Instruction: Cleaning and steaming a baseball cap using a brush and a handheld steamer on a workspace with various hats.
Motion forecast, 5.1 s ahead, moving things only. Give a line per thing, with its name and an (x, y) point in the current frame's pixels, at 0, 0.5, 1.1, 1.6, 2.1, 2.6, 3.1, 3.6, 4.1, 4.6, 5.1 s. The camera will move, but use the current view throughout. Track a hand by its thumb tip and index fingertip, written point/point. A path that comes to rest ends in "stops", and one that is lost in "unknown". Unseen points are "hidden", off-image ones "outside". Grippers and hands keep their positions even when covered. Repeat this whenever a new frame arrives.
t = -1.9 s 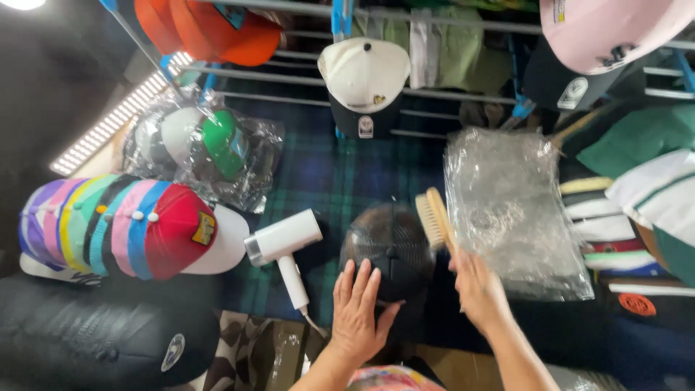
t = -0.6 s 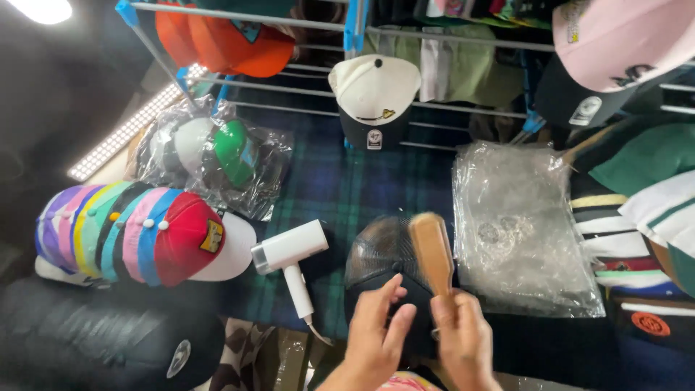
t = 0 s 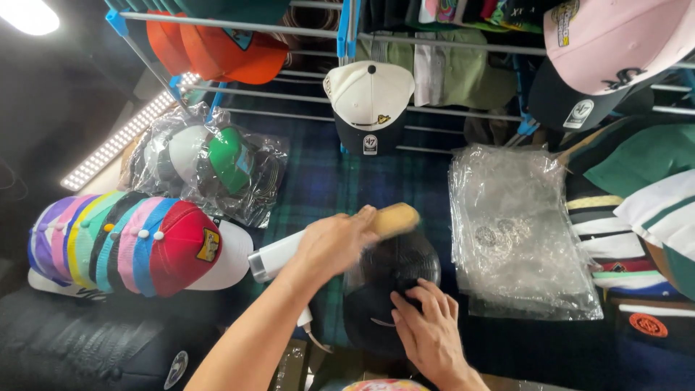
black mesh baseball cap: (393, 280) (390, 280) (391, 274) (394, 280) (394, 280) (393, 284) (392, 287) (391, 284) (391, 279) (403, 198) (403, 232)
wooden brush: (387, 224) (351, 214) (359, 297) (350, 320) (378, 347) (421, 357) (459, 341) (455, 308) (480, 342) stops
left hand: (376, 234)/(371, 208) (343, 220)/(337, 229) (355, 328)/(337, 297) (369, 338)/(372, 336) (322, 317)/(335, 313) (355, 314)/(355, 323) (353, 314)/(354, 324) (348, 317)/(350, 315) (343, 272)/(347, 262) (364, 189)/(363, 188) (355, 257)/(337, 213)
right hand: (397, 315)/(394, 294) (403, 315)/(404, 300) (406, 310)/(404, 300) (359, 370)/(362, 353) (404, 366)/(408, 366) (448, 381)/(446, 376) (483, 382)/(478, 361) (463, 344)/(465, 317) (444, 270)/(420, 265) (446, 173)/(436, 182) (454, 228)/(471, 243)

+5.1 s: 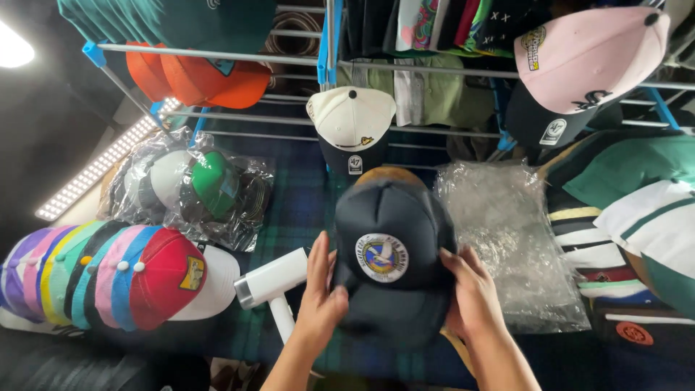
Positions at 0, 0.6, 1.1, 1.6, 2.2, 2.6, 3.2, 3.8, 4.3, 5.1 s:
black mesh baseball cap: (391, 258) (380, 347) (400, 343) (389, 354) (388, 356) (391, 345) stops
wooden brush: (456, 343) (447, 329) (371, 359) (394, 298) (403, 294) (355, 352) (360, 359) (358, 363) (363, 328) (388, 296)
left hand: (343, 285)/(324, 240) (337, 342)/(334, 337) (361, 357)/(357, 347) (356, 357)/(352, 355) (357, 359)/(353, 358) (353, 361)/(348, 360) (353, 361)/(349, 358) (354, 368)/(350, 358) (360, 362)/(349, 363) (361, 355)/(332, 351)
right hand: (441, 252)/(458, 266) (469, 367)/(453, 336) (407, 390)/outside (411, 326)/(413, 341) (415, 323)/(419, 339) (387, 371)/(391, 379) (391, 375)/(394, 383) (390, 377)/(396, 385) (386, 360)/(391, 364) (404, 319)/(399, 332)

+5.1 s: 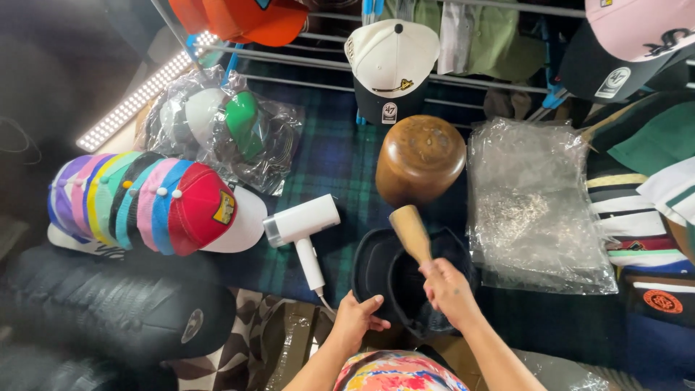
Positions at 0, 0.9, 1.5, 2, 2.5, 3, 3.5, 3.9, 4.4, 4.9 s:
black mesh baseball cap: (410, 282) (412, 282) (417, 276) (411, 282) (411, 278) (420, 276) (419, 277) (405, 288) (400, 251) (386, 244)
wooden brush: (414, 239) (401, 256) (381, 268) (399, 250) (409, 243) (372, 290) (391, 262) (406, 263) (397, 289) (438, 270)
left hand: (381, 295)/(351, 292) (380, 297)/(371, 294) (380, 296)/(362, 293) (379, 294)/(370, 294) (381, 293)/(367, 296) (385, 302)/(384, 298) (383, 294)/(369, 295) (370, 304)/(334, 261) (360, 264)/(352, 264) (362, 274)/(345, 271)
right hand: (426, 263)/(420, 276) (419, 281)/(419, 294) (401, 289)/(407, 300) (413, 272)/(417, 289) (424, 264)/(423, 278) (396, 302)/(405, 311) (408, 286)/(415, 296) (421, 284)/(424, 299) (420, 312)/(429, 326) (450, 292)/(448, 312)

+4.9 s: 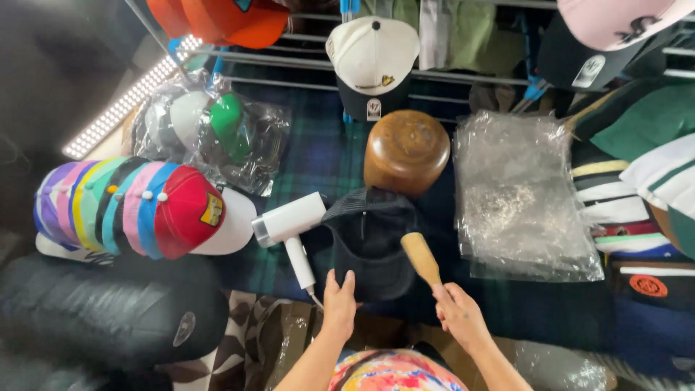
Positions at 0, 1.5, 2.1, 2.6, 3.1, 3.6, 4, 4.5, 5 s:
black mesh baseball cap: (371, 241) (375, 242) (371, 249) (374, 244) (371, 241) (373, 246) (376, 241) (381, 251) (385, 253)
wooden brush: (424, 264) (400, 297) (375, 286) (371, 291) (367, 287) (368, 293) (371, 285) (377, 277) (385, 272)
left hand: (348, 272)/(332, 269) (358, 278)/(358, 281) (372, 278)/(363, 281) (360, 273)/(336, 273) (358, 270)/(335, 268) (361, 271)/(337, 270) (362, 272)/(352, 279) (357, 284)/(351, 277) (359, 282)/(352, 286)
right hand: (435, 285)/(435, 305) (421, 318)/(426, 330) (392, 308)/(409, 317) (427, 268)/(430, 248) unknown

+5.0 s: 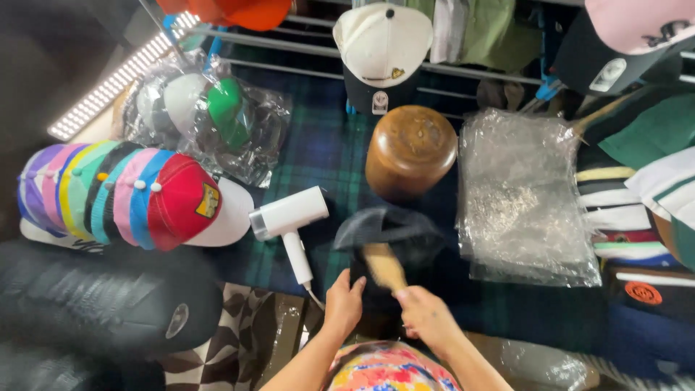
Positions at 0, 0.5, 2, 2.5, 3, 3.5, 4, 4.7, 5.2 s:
black mesh baseball cap: (388, 252) (385, 255) (387, 255) (396, 251) (384, 261) (386, 259) (380, 238) stops
wooden brush: (388, 272) (418, 269) (408, 262) (379, 273) (408, 259) (421, 254) (388, 302) (438, 275) (401, 298)
left hand: (360, 280)/(353, 283) (356, 277)/(344, 271) (358, 278)/(344, 270) (361, 280)/(347, 272) (361, 277)/(353, 273) (356, 276)/(348, 274) (351, 260)/(339, 257) (345, 258)/(329, 250) (349, 258)/(332, 250)
right hand: (403, 292)/(394, 303) (425, 288)/(424, 286) (415, 280)/(416, 282) (403, 290)/(402, 292) (420, 284)/(418, 285) (427, 273)/(433, 280) (418, 326)/(418, 319) (442, 300)/(440, 315) (427, 308)/(435, 325)

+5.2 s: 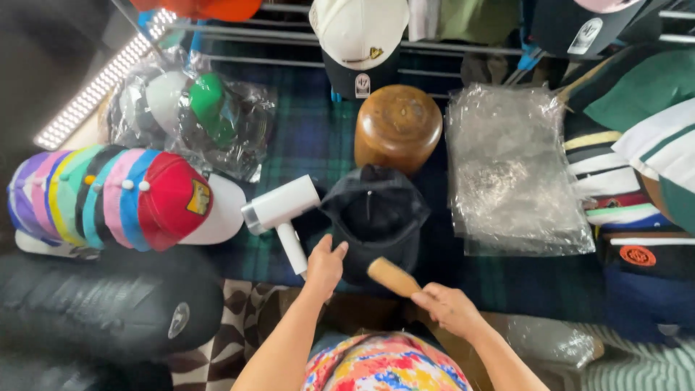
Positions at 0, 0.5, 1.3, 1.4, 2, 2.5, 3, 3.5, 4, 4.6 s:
black mesh baseball cap: (375, 222) (379, 237) (373, 227) (377, 237) (385, 239) (391, 231) (388, 236) (373, 239) (368, 235) (369, 241)
wooden brush: (397, 280) (417, 254) (420, 269) (448, 258) (397, 248) (375, 245) (427, 242) (428, 252) (400, 259) (426, 264)
left hand: (344, 245)/(328, 238) (350, 250)/(351, 257) (345, 249)/(329, 244) (348, 252)/(331, 246) (345, 256)/(332, 267) (347, 248)/(344, 251) (369, 278)/(350, 260) (338, 261)/(340, 262) stops
right hand: (423, 288)/(432, 304) (417, 276)/(419, 292) (437, 290)/(441, 307) (445, 278)/(446, 294) (408, 260)/(413, 266) (395, 264)/(399, 277) (436, 253)/(433, 267) (424, 270)/(426, 277) (408, 277)/(410, 289) (423, 286)/(427, 302)

